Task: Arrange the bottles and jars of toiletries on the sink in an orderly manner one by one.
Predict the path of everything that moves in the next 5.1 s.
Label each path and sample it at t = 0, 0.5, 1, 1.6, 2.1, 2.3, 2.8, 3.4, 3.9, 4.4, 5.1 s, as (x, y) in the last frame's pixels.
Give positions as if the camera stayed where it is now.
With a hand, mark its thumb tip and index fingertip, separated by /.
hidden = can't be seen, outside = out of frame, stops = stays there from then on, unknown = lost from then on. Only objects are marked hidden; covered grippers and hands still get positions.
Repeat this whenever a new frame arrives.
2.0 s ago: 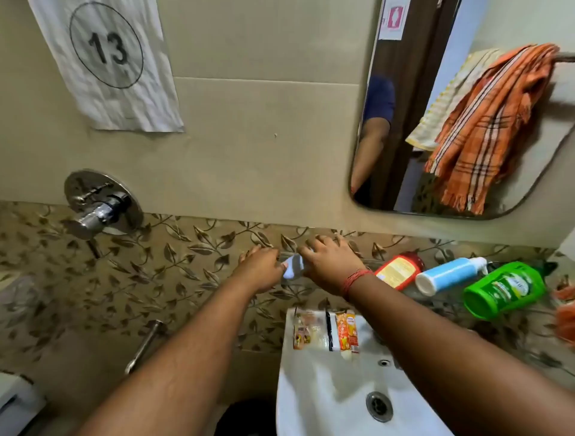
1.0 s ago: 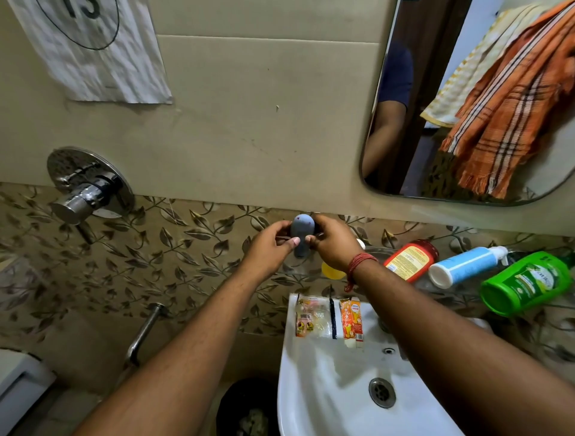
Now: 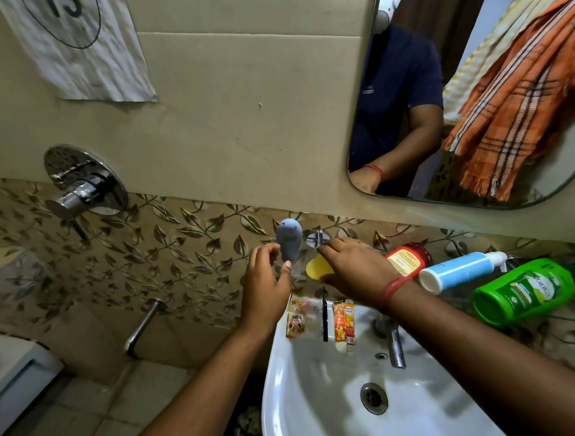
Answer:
small yellow squeeze bottle: (319, 267) (319, 267) (323, 262) (333, 243) stops
red shampoo bottle: (405, 263) (405, 263) (405, 263) (405, 263) (405, 263) (405, 263) (386, 274) (408, 262) (408, 262) (392, 270) (401, 238)
left hand: (286, 262)/(280, 246) (282, 248)/(282, 233) (289, 281)/(295, 269) (317, 277)/(311, 249) (332, 264)/(321, 231) (333, 264)/(323, 231) (331, 285)/(331, 269) (333, 263)/(320, 234) (337, 266)/(320, 236) (370, 281)/(363, 277) (382, 268)/(393, 248)
right hand: (320, 276)/(315, 244) (293, 248)/(292, 238) (331, 284)/(320, 247) (336, 245)/(333, 235) (338, 253)/(336, 230) (337, 254)/(336, 229) (384, 288)/(367, 260) (339, 259)/(345, 232) (353, 253)/(357, 233) (382, 280)/(401, 279) (402, 269)/(403, 242)

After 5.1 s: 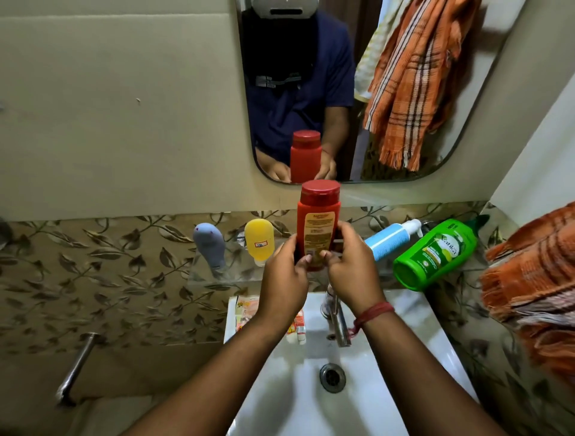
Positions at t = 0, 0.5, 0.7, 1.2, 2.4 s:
blue and white pump bottle: (388, 241) (388, 241) (388, 241) (385, 237) (390, 215)
left hand: (307, 257)/(314, 235) (314, 249)/(319, 227) (313, 252)/(305, 226) (385, 267)/(389, 241) (390, 232)/(388, 194)
right hand: (325, 255)/(320, 228) (332, 247)/(331, 221) (339, 244)/(344, 213) (395, 233)/(404, 225) (402, 221)/(407, 191)

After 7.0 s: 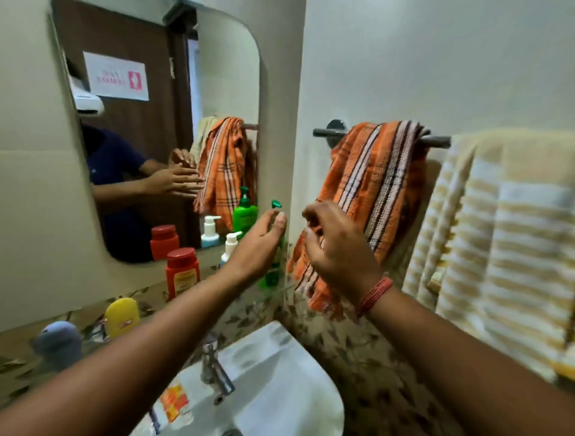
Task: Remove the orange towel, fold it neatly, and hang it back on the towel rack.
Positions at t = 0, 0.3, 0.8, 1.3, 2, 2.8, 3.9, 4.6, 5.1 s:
orange plaid towel: (368, 198) (356, 212) (375, 219) (381, 269) outside outside outside outside outside
left hand: (283, 214)/(280, 208) (352, 168)/(338, 165) (388, 157)/(356, 179) (329, 254)/(337, 247) outside (301, 429)/outside (295, 380)/(276, 392) (255, 303)/(259, 333) (310, 316)/(296, 288)
right hand: (308, 227)/(304, 212) (377, 178)/(391, 159) (345, 212)/(348, 191) (383, 251)/(384, 277) outside/(305, 419) (317, 408)/(328, 432) (372, 310)/(350, 340) (371, 352)/(359, 361) (319, 313)/(321, 320)

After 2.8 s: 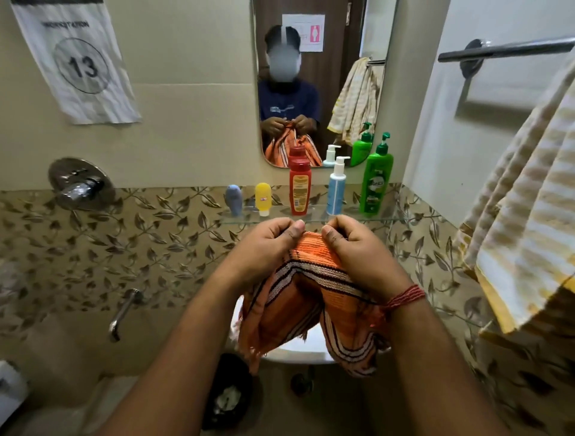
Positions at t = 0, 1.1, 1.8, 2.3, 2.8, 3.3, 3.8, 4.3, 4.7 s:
orange plaid towel: (307, 289) (344, 276) (343, 258) (322, 257) (323, 245) (328, 267) (326, 265) (325, 255) (321, 263)
left hand: (305, 221)/(306, 243) (314, 206)/(307, 216) (291, 142)/(291, 159) (326, 165)/(331, 157) (268, 148)/(271, 146) (340, 187)/(338, 192) (334, 178)/(336, 185) (304, 160)/(307, 166) (277, 171)/(277, 167)
right hand: (322, 225)/(324, 239) (381, 184)/(353, 192) (358, 196)/(357, 209) (336, 170)/(340, 179) (372, 178)/(376, 196) (334, 201)/(343, 195) (333, 191)/(352, 191) (352, 199)/(364, 196) (343, 204)/(352, 205)

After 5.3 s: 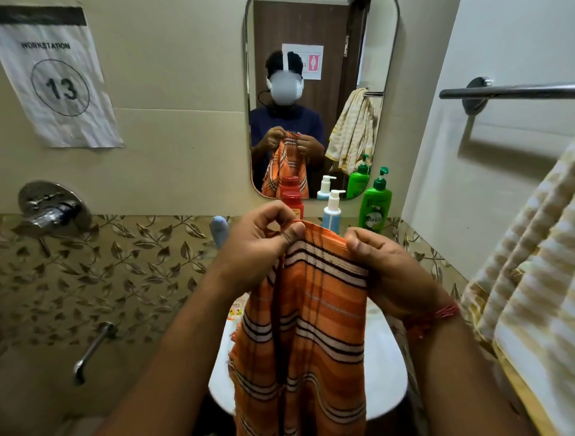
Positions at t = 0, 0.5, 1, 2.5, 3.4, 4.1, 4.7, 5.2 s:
orange plaid towel: (304, 328) (298, 328) (306, 332) (295, 331) (286, 332) (301, 326) (298, 343) (288, 355)
left hand: (304, 224)/(302, 231) (256, 203)/(255, 208) (287, 215)/(291, 225) (263, 208)/(270, 226) (205, 186)/(213, 208) (190, 187)/(202, 210) (272, 200)/(269, 211) (307, 209)/(318, 215)
right hand: (343, 242)/(346, 254) (344, 246)/(348, 264) (335, 234)/(335, 251) (347, 268)/(359, 271) (349, 291)/(367, 292) (403, 245)/(389, 241) (373, 231)/(367, 231) (305, 235)/(308, 233)

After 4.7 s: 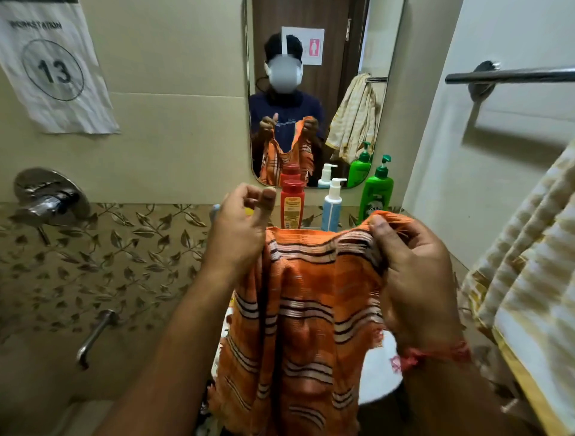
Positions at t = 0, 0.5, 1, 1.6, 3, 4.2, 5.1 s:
orange plaid towel: (301, 328) (292, 340) (282, 352) (304, 337) (313, 329) (294, 343) (296, 345)
left hand: (275, 186)/(271, 197) (311, 195)/(321, 202) (289, 220)/(293, 211) (286, 238)/(289, 234) (297, 228)/(300, 230) (295, 235)/(308, 228) (306, 253)/(308, 232)
right hand: (377, 217)/(371, 218) (308, 222)/(311, 220) (291, 257)/(275, 237) (322, 237)/(322, 250) (335, 227)/(322, 212) (293, 219)/(299, 224) (301, 222)/(322, 239)

